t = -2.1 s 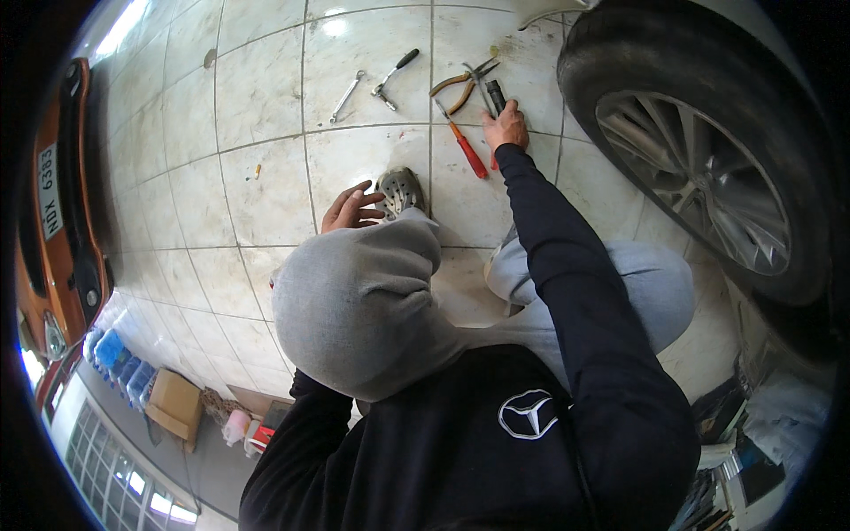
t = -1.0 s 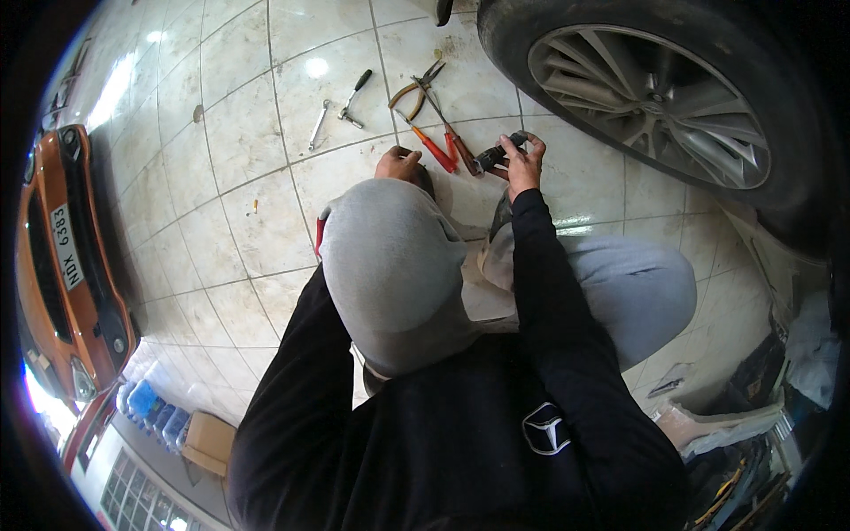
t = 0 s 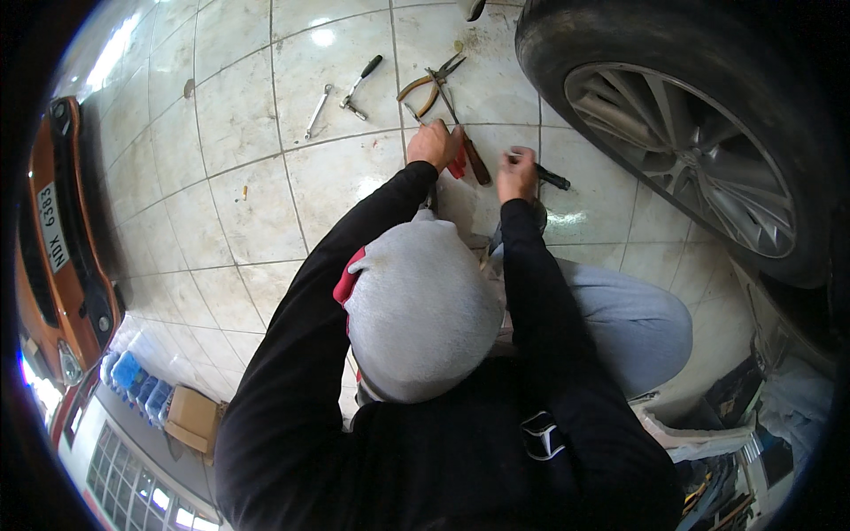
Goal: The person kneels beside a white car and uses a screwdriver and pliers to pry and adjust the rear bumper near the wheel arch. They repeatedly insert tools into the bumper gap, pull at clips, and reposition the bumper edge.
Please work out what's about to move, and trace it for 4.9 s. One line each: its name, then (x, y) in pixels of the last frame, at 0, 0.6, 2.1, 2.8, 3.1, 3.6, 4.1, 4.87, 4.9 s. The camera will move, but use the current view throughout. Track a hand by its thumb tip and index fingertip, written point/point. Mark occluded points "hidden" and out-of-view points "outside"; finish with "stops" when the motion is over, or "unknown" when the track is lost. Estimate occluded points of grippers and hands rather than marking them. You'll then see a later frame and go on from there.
large red-handled screwdriver: (453, 166) (422, 142) (744, 265) (791, 260) (794, 269) (802, 283) (800, 254) (792, 240) (792, 243)
long bent pry tool with brown handle: (460, 130) (357, 131) (627, 202) (631, 175) (614, 175) (652, 229) (655, 230) (641, 228) (640, 229)
left hand: (463, 126)/(441, 139) (363, 128)/(359, 134) (588, 209)/(563, 131) (593, 193)/(570, 119) (568, 189)/(540, 118) (587, 230)/(556, 138) (583, 233)/(552, 137) (566, 232)/(540, 138) (565, 233)/(539, 140)
right hand: (503, 152)/(514, 150) (432, 166)/(444, 160) (676, 147)/(670, 136) (707, 134)/(688, 108) (719, 146)/(700, 116) (743, 159)/(717, 134) (720, 137)/(690, 103) (710, 122)/(690, 103) (711, 124)/(692, 105)

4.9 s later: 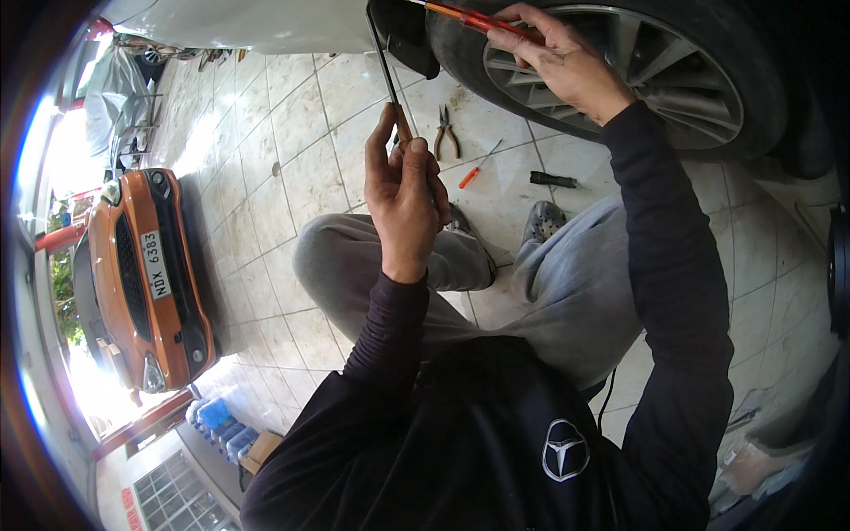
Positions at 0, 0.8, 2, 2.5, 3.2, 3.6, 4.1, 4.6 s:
large red-handled screwdriver: (469, 17) (466, 15) (464, 17) (459, 11) (456, 12) (482, 41) (488, 40) (480, 48)
long bent pry tool with brown handle: (396, 105) hidden (399, 99) (395, 100) (364, 105) (321, 104) (389, 103) (383, 107)
right hand: (492, 31)/(492, 33) (491, 31)/(494, 34) (476, 30)/(485, 31) (473, 30)/(490, 23) (467, 22)/(483, 17) (475, 56)/(494, 61) (464, 61)/(472, 73) (459, 68)/(468, 85)

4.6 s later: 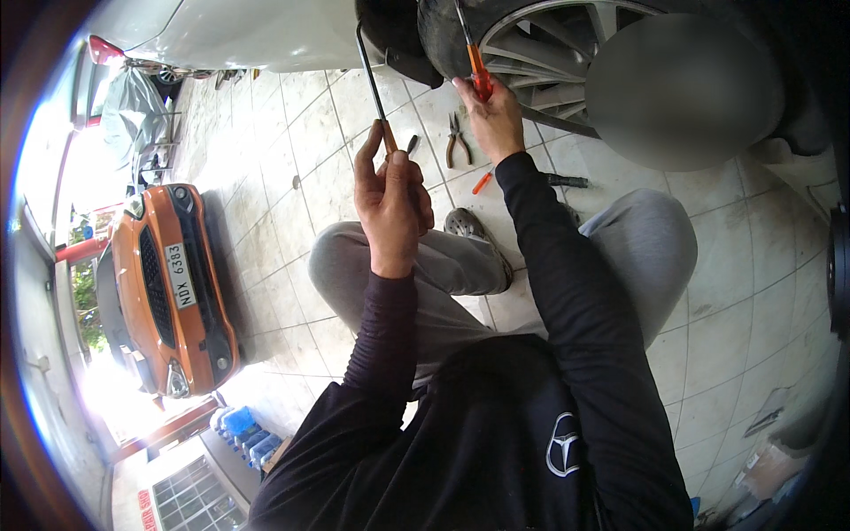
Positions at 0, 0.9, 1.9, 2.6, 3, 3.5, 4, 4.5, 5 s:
black flashlight: (566, 181) (566, 181) (566, 181) (566, 181) (566, 181) (566, 181) (567, 179) (530, 69) (596, 33)
large red-handled screwdriver: (475, 58) (472, 69) (392, 11) outside (578, 91) (597, 223) (593, 205) (571, 211) (571, 211)
long bent pry tool with brown handle: (384, 122) (361, 112) (325, 201) (369, 143) (320, 159) (447, 189) stops
left hand: (400, 155)/(381, 126) (365, 133)/(360, 107) (334, 235)/(320, 201) (401, 189)/(360, 136) (331, 187)/(322, 169) (474, 231)/(466, 215) (554, 191)/(547, 178) (499, 85)/(484, 51) outside
right hand: (456, 79)/(468, 95) (454, 96)/(463, 103) (364, 27)/(380, 30) outside/(404, 5) (598, 32)/(563, 26) (584, 231)/(594, 233) (584, 197)/(597, 203) (547, 72)/(532, 72) (584, 52)/(577, 53)

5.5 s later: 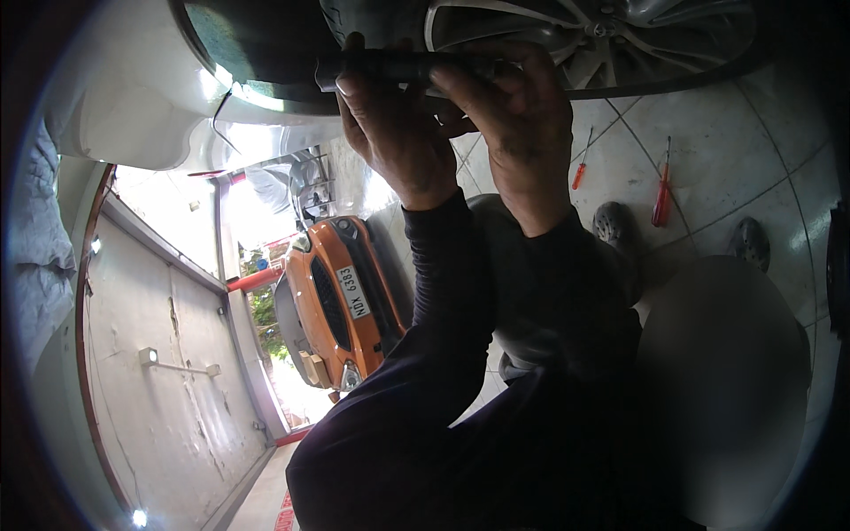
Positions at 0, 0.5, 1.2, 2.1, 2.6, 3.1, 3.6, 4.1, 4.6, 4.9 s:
black flashlight: (405, 69) (417, 80) hidden (303, 65) (294, 81) (285, 75) (285, 74) (281, 70) stops
small orange-handled screwdriver: (582, 165) (582, 165) (582, 164) (345, 162) (289, 155) (282, 148) (284, 141) (283, 140) (281, 149) (265, 153)
left hand: (333, 84)/(359, 37) (346, 92)/(366, 42) (564, 166)/(558, 165) (358, 164)/(341, 140) (308, 169)/(278, 146) (298, 169)/(271, 143) (299, 164)/(273, 140) (299, 162)/(275, 140) (291, 157)/(269, 141) (270, 165)/(262, 143)
right hand: (440, 82)/(470, 43) (451, 92)/(469, 45) (394, 95)/(398, 41) (334, 73)/(314, 28) (313, 88)/(304, 67) (292, 100)/(328, 60) (289, 101)/(323, 56) (287, 100)/(324, 52) (279, 105)/(318, 54) (274, 102)/(317, 47)

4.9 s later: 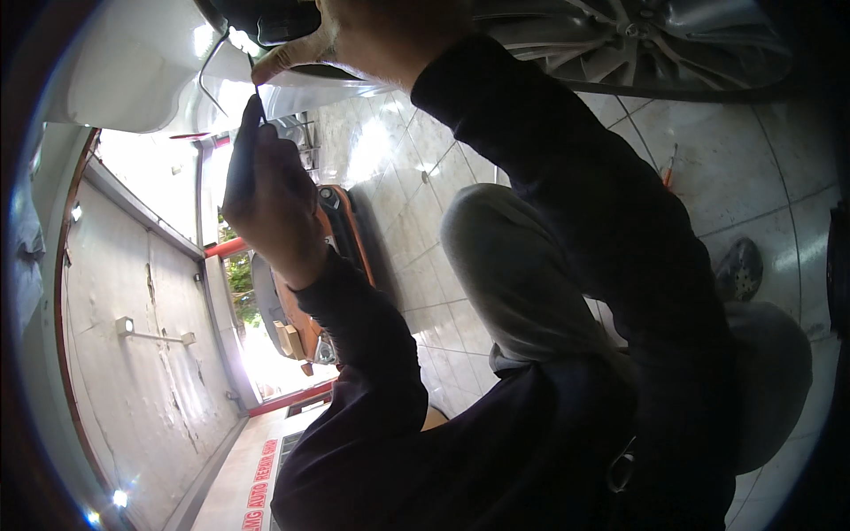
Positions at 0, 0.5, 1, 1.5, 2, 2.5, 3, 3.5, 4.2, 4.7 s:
black flashlight: (287, 21) (288, 30) (301, 26) (306, 22) (311, 18) (316, 40) (301, 18) (296, 20) (317, 23) (314, 34)
small orange-handled screwdriver: (263, 115) (267, 107) (279, 106) (270, 90) (319, 96) (339, 96) (347, 85) (332, 88) (295, 86) (309, 98)
left hand: (265, 130)/(256, 106) (270, 127)/(263, 99) (281, 123)/(273, 96) (256, 85)/(271, 57) (315, 108)/(332, 76) (306, 94)/(327, 64) (326, 77)/(308, 51) (423, 54)/(301, 62) (278, 85)/(328, 91) (291, 93)/(340, 92)
right hand: (276, 60)/(331, 5) (271, 63)/(336, 2) (279, 68)/outside (254, 59)/outside (302, 51)/(332, 7) (318, 49)/(349, 24) (304, 31)/outside (306, 35)/(337, 10) (320, 35)/outside (316, 50)/(346, 14)

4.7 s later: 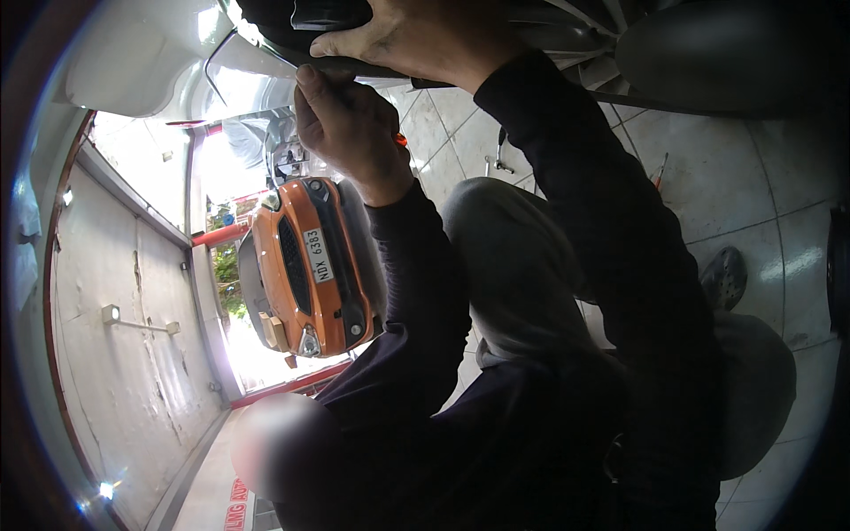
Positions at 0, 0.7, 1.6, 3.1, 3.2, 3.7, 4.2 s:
black flashlight: (328, 15) (334, 2) (350, 4) outside outside outside outside
small orange-handled screwdriver: (316, 80) (339, 65) (356, 143) (445, 271) (445, 271) hidden hidden
left hand: (299, 73)/(349, 75) (303, 59)/(349, 42) (344, 120)/(372, 125) (492, 254)/(438, 209) (496, 253)/(438, 208) (490, 245)/(436, 210) (493, 238)/(436, 202)
right hand: (329, 31)/outside (328, 21)/outside (329, 35)/outside (380, 17)/outside outside outside outside

